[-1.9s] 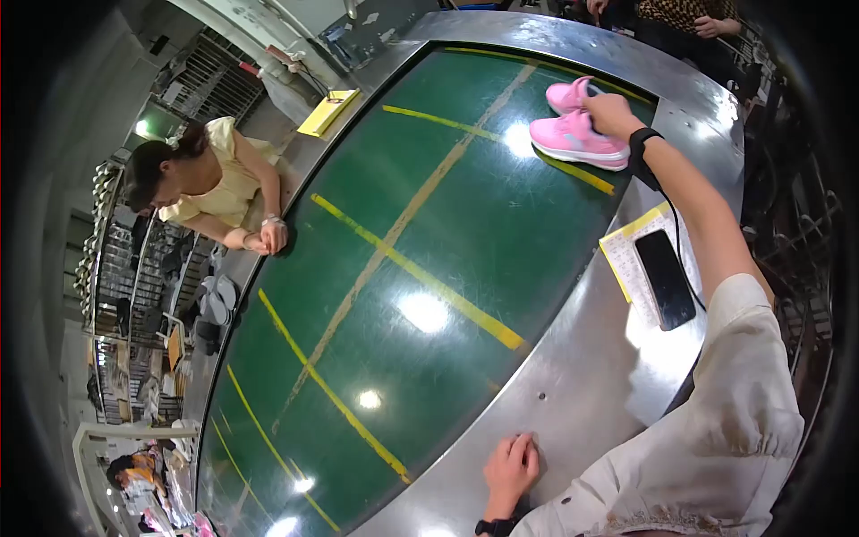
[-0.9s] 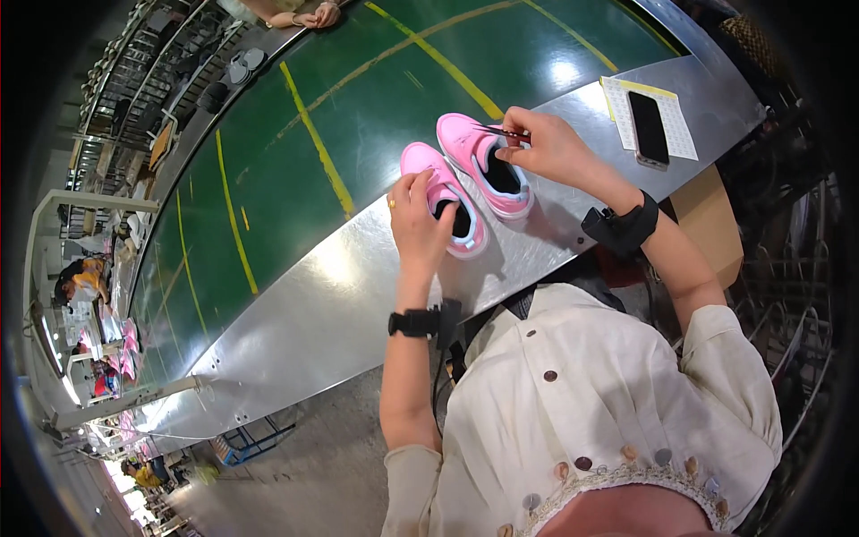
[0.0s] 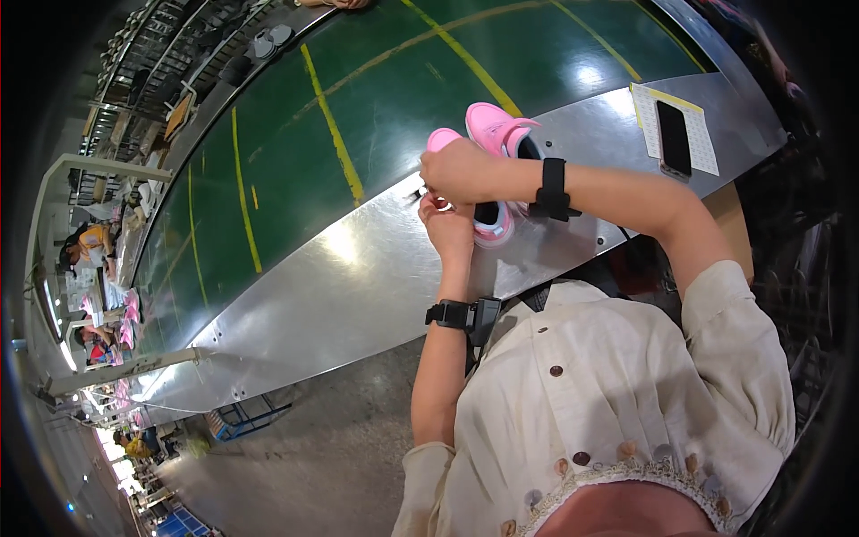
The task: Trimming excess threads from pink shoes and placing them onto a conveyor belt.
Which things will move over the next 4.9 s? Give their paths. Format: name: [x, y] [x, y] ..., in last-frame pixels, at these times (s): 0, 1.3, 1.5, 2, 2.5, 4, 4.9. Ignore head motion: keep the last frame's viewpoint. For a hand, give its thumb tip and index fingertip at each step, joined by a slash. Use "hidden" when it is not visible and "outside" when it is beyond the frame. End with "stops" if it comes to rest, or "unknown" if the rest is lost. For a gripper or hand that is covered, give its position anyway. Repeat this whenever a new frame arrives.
pink sneaker: [481, 208] [499, 188] [498, 186] [506, 189] [520, 177] [520, 177] [486, 203]
pink sneaker: [505, 138] [527, 150] [527, 149] [531, 150] [538, 150] [528, 157] [550, 162]
red and black thread snips: hidden [520, 97] [519, 97] [536, 101] [566, 112] [559, 141] hidden
left hand: [470, 194]/[446, 192] [474, 146]/[472, 146] [479, 152]/[478, 147] [476, 141]/[475, 154] [527, 112]/[509, 83] [518, 136]/[488, 86] [468, 218]/[481, 206]
right hand: [441, 192]/[441, 182] [518, 98]/[520, 102] [512, 98]/[517, 103] [523, 102]/[525, 104] [557, 106]/[549, 114] [545, 168]/[547, 149] [578, 175]/[565, 176]

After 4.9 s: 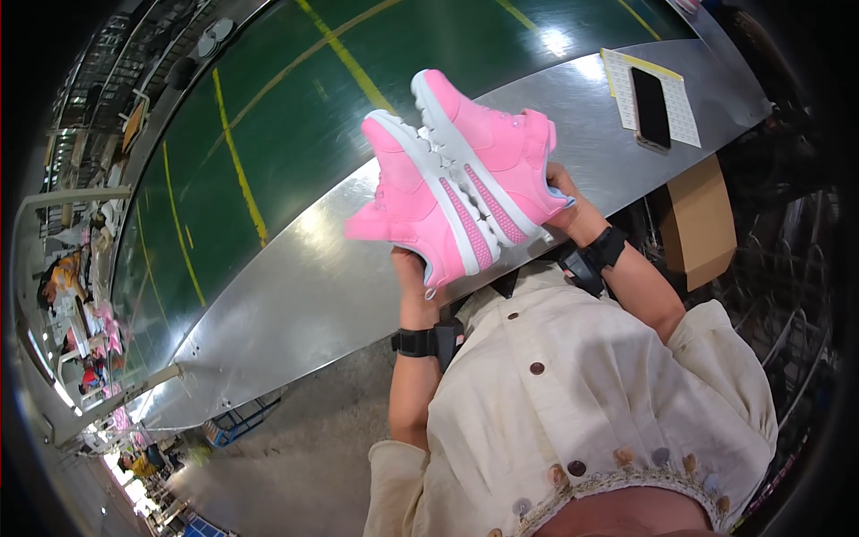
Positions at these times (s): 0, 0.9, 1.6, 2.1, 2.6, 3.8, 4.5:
pink sneaker: [423, 204] [448, 149] [452, 161] [457, 36] outside outside outside
pink sneaker: [494, 154] [515, 128] [496, 130] [492, 62] outside stops
left hand: [402, 225]/[418, 208] [427, 206]/[410, 158] [366, 182]/[369, 173] [377, 129]/[378, 122] [424, 131]/[424, 123] [395, 116]/[390, 114] [416, 120]/[412, 120]
right hand: [530, 166]/[513, 168] [539, 149]/[522, 130] [562, 150]/[561, 112] [463, 39]/[468, 40] outside [558, 142]/[566, 136] [644, 34]/[642, 28]

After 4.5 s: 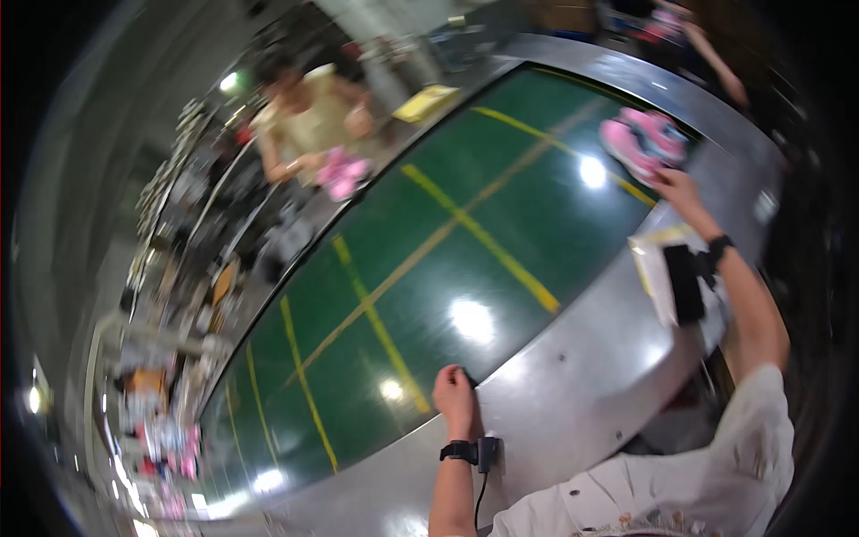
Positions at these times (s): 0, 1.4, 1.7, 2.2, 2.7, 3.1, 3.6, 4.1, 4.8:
pink sneaker: [631, 150] [505, 469] [506, 480] [503, 470] [507, 452] [496, 443] [485, 435] [491, 440] [511, 439]
pink sneaker: [658, 134] [658, 134] [658, 134] [658, 134] [658, 134] [658, 134] [658, 134] [658, 134] [536, 382]
red and black thread snips: hidden [538, 447] [541, 459] [535, 466] [542, 446] hidden hidden hidden hidden
left hand: [460, 368]/[458, 366] [509, 402]/[481, 386] [483, 407]/[475, 406] [461, 386]/[463, 389] [466, 423]/[452, 411] [477, 429]/[463, 425] [477, 430]/[474, 428] [470, 433]/[463, 426] [556, 372]/[548, 365]
right hand: [657, 189]/[654, 180] [548, 449]/[547, 430] [544, 461]/[538, 445] [540, 465]/[533, 449] [543, 455]/[532, 427] [524, 450]/[514, 437] [510, 450]/[507, 443] [514, 445]/[513, 435] [550, 401]/[554, 357]

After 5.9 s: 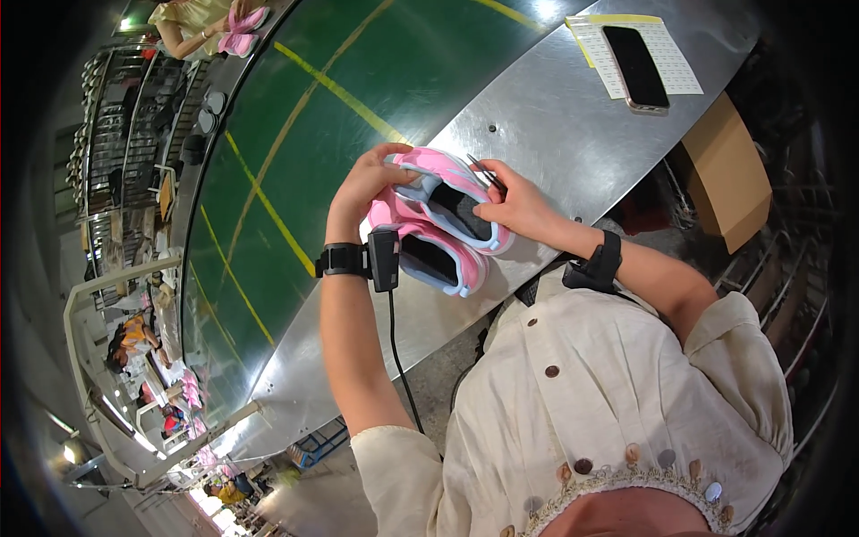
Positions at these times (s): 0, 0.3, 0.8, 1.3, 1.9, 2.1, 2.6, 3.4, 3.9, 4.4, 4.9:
pink sneaker: [429, 255] [429, 255] [429, 255] [429, 255] [429, 255] [434, 255] [425, 282] [431, 294] [446, 253] [438, 242] [442, 237]
pink sneaker: [452, 200] [453, 198] [459, 203] [461, 207] [441, 194] [438, 204] [438, 204] [438, 204] [438, 204] [438, 204] [465, 188]
red and black thread snips: [489, 176] [491, 180] [439, 189] [447, 199] [457, 212] [455, 213] [453, 253] [466, 198] [458, 215] [476, 119] [553, 129]
left hand: [411, 174]/[409, 152] [420, 173]/[412, 153] [426, 165]/[414, 158] [425, 158]/[418, 156] [424, 173]/[413, 155] [421, 225]/[405, 187] [360, 283]/[355, 266] [366, 289]/[361, 270] [420, 231]/[413, 221] [416, 219]/[406, 207] [455, 207]/[459, 192]
right hand: [480, 210]/[475, 172] [477, 205]/[473, 170] [454, 197]/[442, 180] [452, 192]/[445, 186] [472, 216]/[465, 202] [471, 221]/[461, 205] [457, 270]/[441, 246] [469, 220]/[455, 205] [478, 213]/[476, 205] [480, 144]/[471, 124] [549, 137]/[548, 127]

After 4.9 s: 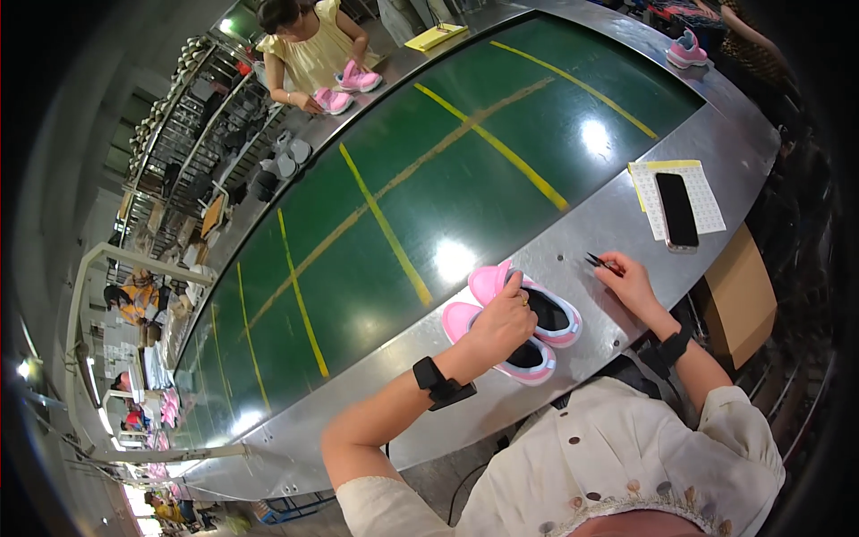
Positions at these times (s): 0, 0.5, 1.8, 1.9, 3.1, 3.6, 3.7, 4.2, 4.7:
pink sneaker: [501, 344] [407, 174] [310, 200] stops
pink sneaker: [532, 305] [441, 165] [335, 194] stops
pink sneaker: hidden hidden [791, 166] [791, 166] [791, 166] [600, 79] [596, 81] [605, 82] [540, 155]
pink sneaker: hidden hidden [804, 172] [804, 172] [804, 172] [609, 64] [605, 66] [620, 64] [568, 134]
red and black thread snips: [603, 264] [612, 277] [602, 265] [602, 265] hidden [659, 86] [655, 91] hidden hidden
left hand: [516, 320]/[522, 308] [415, 143]/[404, 144] unknown
right hand: [599, 271]/[599, 262] [614, 293]/[617, 274] [597, 271]/[601, 256] [597, 272]/[601, 257] [660, 107]/[662, 100] [662, 100]/[668, 86] [659, 103]/[662, 89] [656, 103]/[667, 94] [578, 180]/[600, 163]

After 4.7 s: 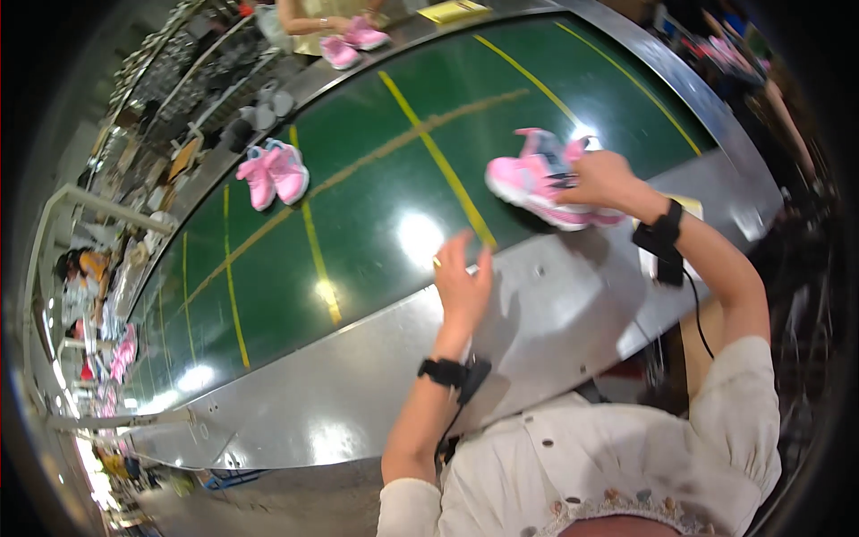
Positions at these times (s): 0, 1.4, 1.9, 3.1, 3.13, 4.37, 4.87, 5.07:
pink sneaker: [534, 191] [526, 305] [526, 305] [526, 305] [526, 305] [520, 299] [491, 300] [489, 306]
pink sneaker: [574, 168] [551, 287] [548, 289] [570, 280] stops
red and black thread snips: hidden [574, 312] [570, 279] [627, 275] [627, 275] [627, 275] [627, 275] [615, 265]
left hand: [486, 254]/[468, 237] [471, 249]/[460, 243] [536, 249]/[515, 215] [486, 292]/[439, 291] [493, 293]/[443, 290] [478, 320]/[495, 288] [480, 320]/[443, 291] [479, 314]/[432, 297]
right hand: [561, 204]/[589, 189] [556, 316]/[559, 301] [560, 292]/[560, 266] [765, 321]/[735, 331] [764, 331]/[734, 345] unknown

